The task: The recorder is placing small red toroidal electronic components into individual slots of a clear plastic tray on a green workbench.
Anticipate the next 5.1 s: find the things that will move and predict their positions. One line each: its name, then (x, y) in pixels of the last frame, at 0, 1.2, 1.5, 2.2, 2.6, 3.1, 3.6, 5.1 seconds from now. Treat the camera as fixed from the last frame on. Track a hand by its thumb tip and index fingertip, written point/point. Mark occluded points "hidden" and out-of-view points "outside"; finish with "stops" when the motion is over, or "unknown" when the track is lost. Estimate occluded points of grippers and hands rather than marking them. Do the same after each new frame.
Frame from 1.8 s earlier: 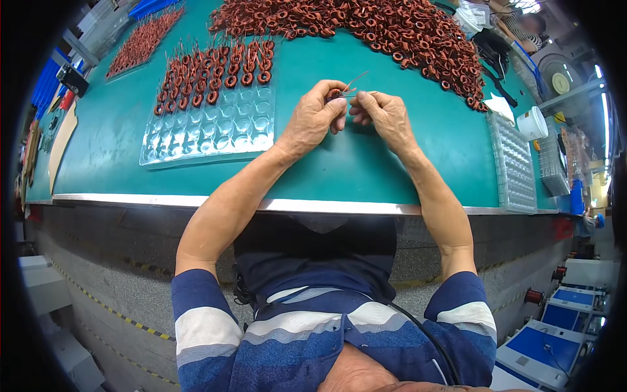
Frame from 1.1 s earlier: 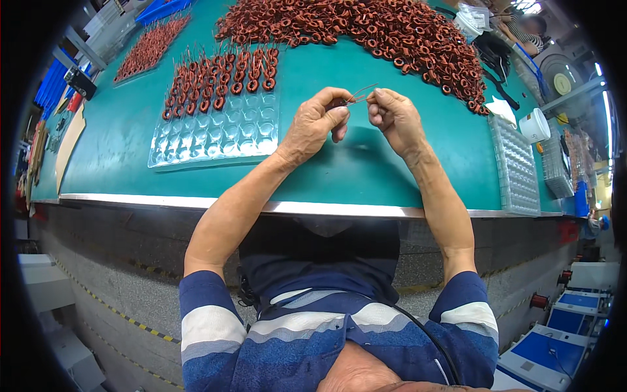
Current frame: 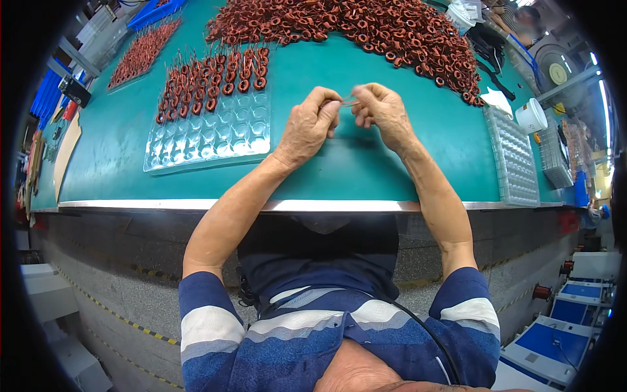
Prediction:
red toroidal coil with wire leads: (327, 105) (341, 120) (341, 119) (329, 103) (331, 107) (329, 109) (303, 72) (226, 101)
left hand: (338, 103)/(340, 102) (342, 136)/(340, 122) (345, 135)/(339, 119) (337, 102)/(339, 98) (337, 102)/(343, 108) (339, 107)/(340, 104) (354, 117)/(348, 103) (344, 100)/(336, 86)
right hand: (357, 87)/(356, 101) (349, 112)/(353, 121) (350, 109)/(355, 119) (349, 96)/(344, 98) (350, 94)/(344, 90) (362, 85)/(362, 83) (323, 55)/(321, 51) (359, 46)/(362, 47)

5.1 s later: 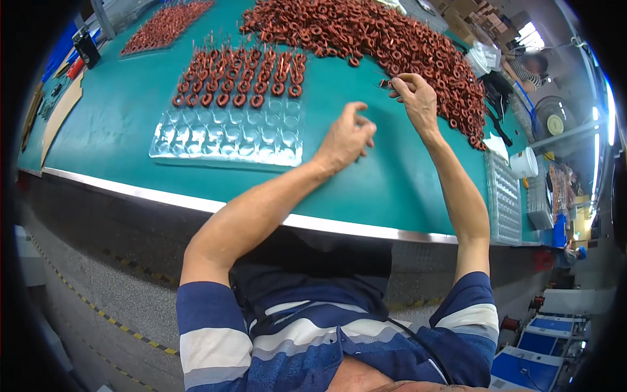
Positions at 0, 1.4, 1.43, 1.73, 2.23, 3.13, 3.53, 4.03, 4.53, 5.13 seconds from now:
red toroidal coil with wire leads: (386, 84) (368, 138) (369, 138) (363, 128) (351, 121) (367, 124) (366, 131) (370, 137) (369, 129) (365, 133)
left hand: (374, 128)/(366, 112) (379, 146)/(379, 131) (379, 146)/(380, 131) (367, 131)/(367, 120) (363, 118)/(363, 121) (374, 133)/(374, 123) (374, 138)/(375, 128) (373, 127)/(372, 142) (378, 132)/(382, 132) (375, 134)/(371, 130)
right hand: (394, 79)/(394, 79) (386, 124)/(382, 122) (386, 125)/(383, 122) (383, 136)/(384, 137) (384, 119)/(374, 126) (424, 117)/(404, 128) (398, 124)/(382, 134) (396, 125)/(390, 128) (394, 132)/(390, 132) (387, 130)/(379, 142)

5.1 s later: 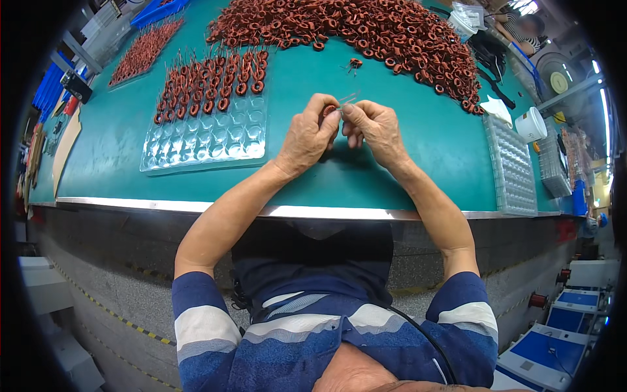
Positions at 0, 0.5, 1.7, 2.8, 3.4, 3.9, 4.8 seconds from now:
red toroidal coil with wire leads: (328, 113) (339, 122) (333, 127) (335, 121) (335, 118) (334, 117) (329, 114)
left hand: (338, 111)/(336, 108) (348, 131)/(342, 115) (330, 135)/(332, 132) (340, 118)/(345, 119) (339, 114)/(342, 121) (337, 112)/(340, 120) (339, 114)/(341, 112)
right hand: (350, 105)/(347, 119) (351, 113)/(354, 124) (348, 125)/(350, 134) (346, 112)/(345, 110) (363, 97)/(349, 112) (363, 101)/(347, 101) (373, 95)/(367, 93)

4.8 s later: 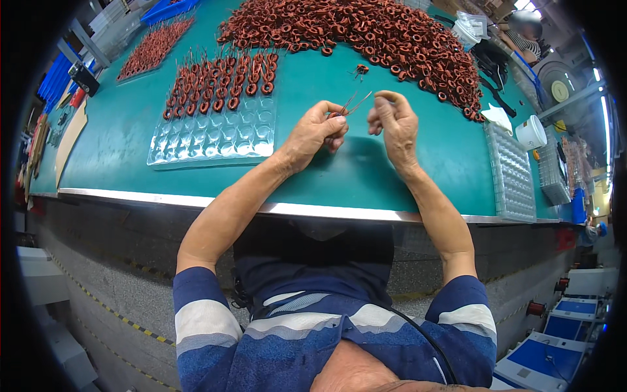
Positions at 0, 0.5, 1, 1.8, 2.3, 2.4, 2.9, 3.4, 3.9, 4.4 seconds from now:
red toroidal coil with wire leads: (335, 117) (345, 112) (248, 99) stops
red toroidal coil with wire leads: (362, 70) (362, 70) (362, 70) (360, 74) (326, 117) (326, 119) (328, 127) (339, 113) (324, 105) (332, 108)
left hand: (345, 116)/(347, 115) (351, 124)/(349, 119) (359, 134)/(364, 130) (354, 129)/(356, 126) (324, 100)/(335, 108) (323, 101)/(333, 110) (329, 108)/(333, 119) (352, 121)/(348, 106) (335, 110)/(337, 102) (341, 114)/(345, 106)
right hand: (378, 99)/(373, 97) (362, 102)/(358, 100) (252, 83)/(252, 84) (364, 76)/(363, 72) (345, 104)/(341, 101) (341, 114)/(342, 100) (335, 129)/(334, 108) (357, 102)/(356, 104) (357, 106)/(357, 110) (365, 95)/(355, 105)

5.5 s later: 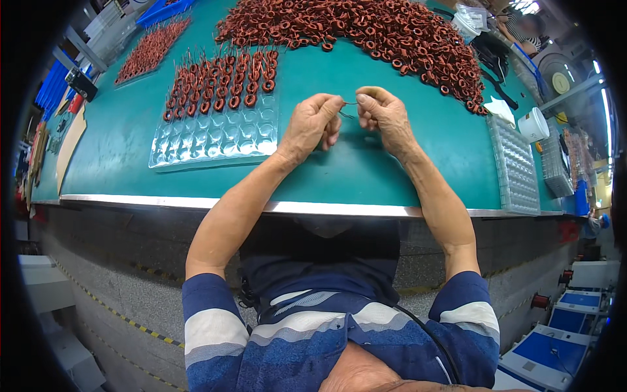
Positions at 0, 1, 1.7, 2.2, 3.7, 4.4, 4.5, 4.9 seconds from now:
red toroidal coil with wire leads: (334, 106) (329, 103) (342, 112) (345, 108) (338, 111) (271, 96) (270, 99) (267, 103)
left hand: (339, 99)/(343, 107) (340, 101)/(337, 99) (354, 122)/(346, 112) (348, 107)/(356, 106) (342, 105)/(349, 108) (357, 127)/(360, 128) stops
right hand: (362, 94)/(359, 99) (359, 97)/(355, 111) (356, 108)/(362, 116) (354, 105)/(358, 113) (351, 103)/(355, 99) (276, 79)/(276, 76) (273, 82)/(273, 79) (277, 74)/(278, 71)

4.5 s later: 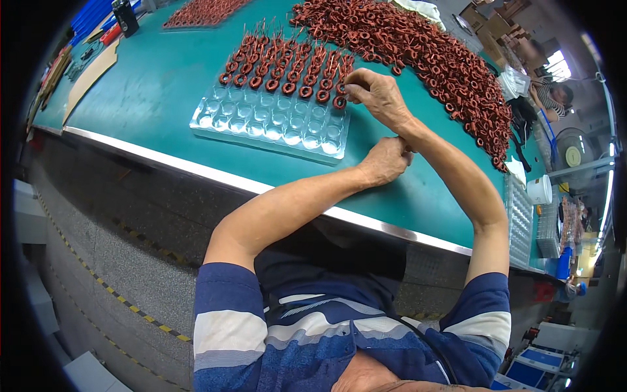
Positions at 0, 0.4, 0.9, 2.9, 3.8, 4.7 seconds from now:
red toroidal coil with wire leads: hidden hidden hidden (406, 131) (413, 142) (400, 127)
left hand: (408, 156)/(409, 156) (411, 157)/(414, 157) (412, 158)/(415, 158) (409, 130)/(412, 128) (415, 143)/(412, 143) (407, 132)/(408, 123)
right hand: (347, 86)/(346, 83) (353, 81)/(353, 77) (342, 99)/(349, 98) (412, 121)/(403, 119) (422, 122)/(415, 126) (421, 122)/(421, 122)

